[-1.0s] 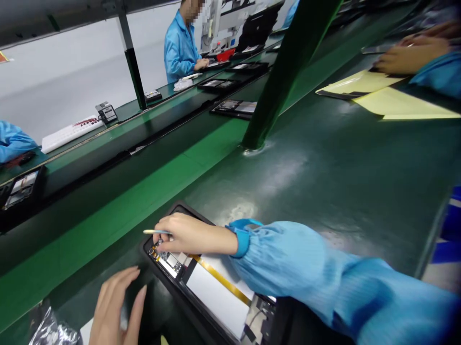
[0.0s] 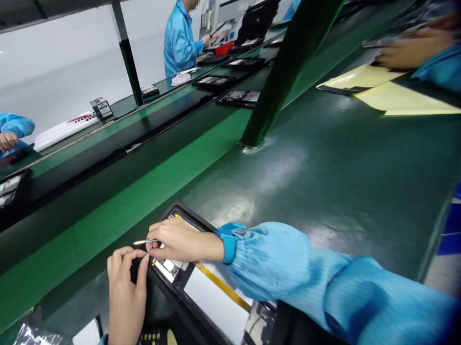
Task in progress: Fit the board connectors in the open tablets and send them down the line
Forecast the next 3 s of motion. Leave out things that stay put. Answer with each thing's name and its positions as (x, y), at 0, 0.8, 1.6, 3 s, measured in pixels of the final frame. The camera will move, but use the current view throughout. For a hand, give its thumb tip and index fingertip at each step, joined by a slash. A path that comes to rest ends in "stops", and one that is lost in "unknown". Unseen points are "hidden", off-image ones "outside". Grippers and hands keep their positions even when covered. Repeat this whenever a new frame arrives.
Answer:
left hand: (147, 258)/(146, 257) (145, 255)/(146, 259) (133, 259)/(138, 262) (144, 257)/(145, 258)

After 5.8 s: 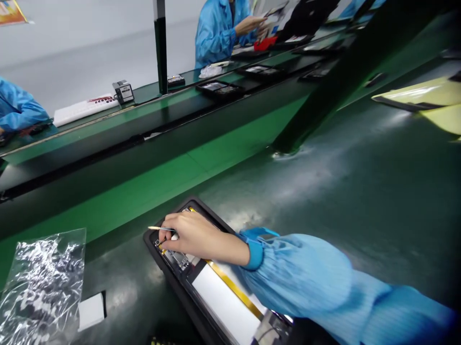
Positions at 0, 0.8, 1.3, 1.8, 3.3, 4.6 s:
light blue tweezers with yellow end: (161, 229) (162, 224) (163, 225) (179, 213) (178, 215) (173, 204)
right hand: (162, 244)/(163, 244) (164, 242)/(162, 244) (162, 236)/(164, 244) (164, 221)/(174, 216) (166, 223)/(173, 220) (168, 217)/(165, 219)

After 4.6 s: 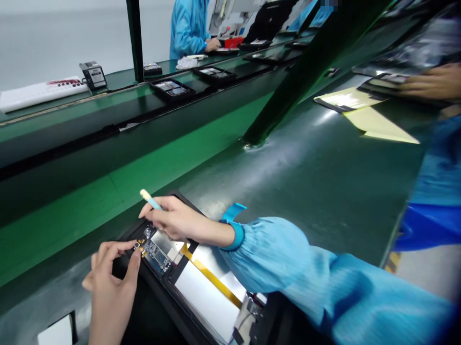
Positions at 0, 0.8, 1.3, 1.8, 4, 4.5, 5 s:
light blue tweezers with yellow end: (152, 201) (128, 235) (132, 230) (125, 247) outside (170, 211) (147, 207)
right hand: (146, 216)/(143, 219) (142, 241)/(146, 244) (141, 242)/(144, 242) (138, 239)/(140, 239) outside (144, 240)/(159, 227) (134, 234)/(145, 216)

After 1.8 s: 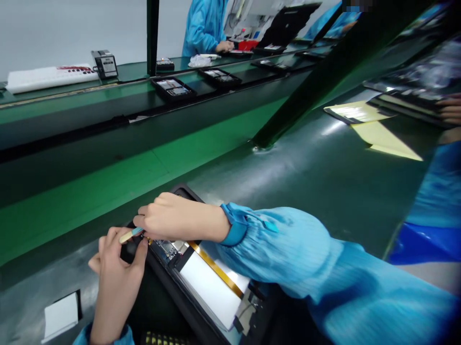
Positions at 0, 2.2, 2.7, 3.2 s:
light blue tweezers with yellow end: (133, 234) (203, 330) (188, 198) (159, 196)
right hand: (146, 227)/(147, 227) outside (162, 223)/(175, 213) (145, 220)/(156, 205)

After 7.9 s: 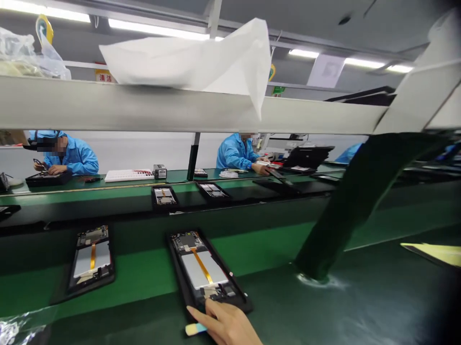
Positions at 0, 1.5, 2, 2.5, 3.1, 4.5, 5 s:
light blue tweezers with yellow end: (197, 328) (202, 280) outside (187, 340) (186, 331) (190, 326) (192, 327)
open tablet in black tray: (203, 270) (253, 234) stops
open tablet in black tray: (92, 259) (164, 296) outside outside stops
right hand: (204, 317)/(187, 307) (195, 280)/(192, 275) outside/(234, 334) outside/(182, 342) outside (180, 334)/outside (181, 337)/outside

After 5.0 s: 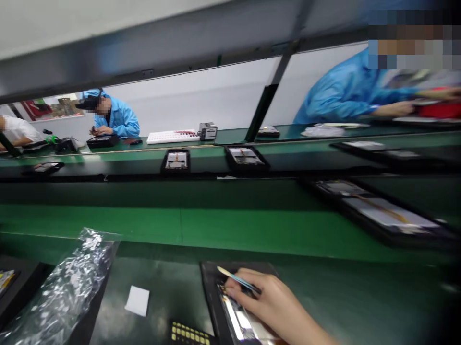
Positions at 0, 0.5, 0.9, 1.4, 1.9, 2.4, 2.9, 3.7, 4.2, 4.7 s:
light blue tweezers with yellow end: (239, 280) (234, 280) (236, 281) (234, 278) (234, 271) (233, 270) (229, 278) (221, 282) (219, 290) (227, 279)
right hand: (226, 283)/(230, 297) (229, 293)/(227, 293) (231, 297)/(228, 294) (230, 296)/(227, 293) (229, 294)/(226, 286) (233, 295)/(227, 289) (229, 290)/(225, 287) (226, 289)/(226, 288) (229, 290)/(232, 291) (228, 282)/(226, 288)

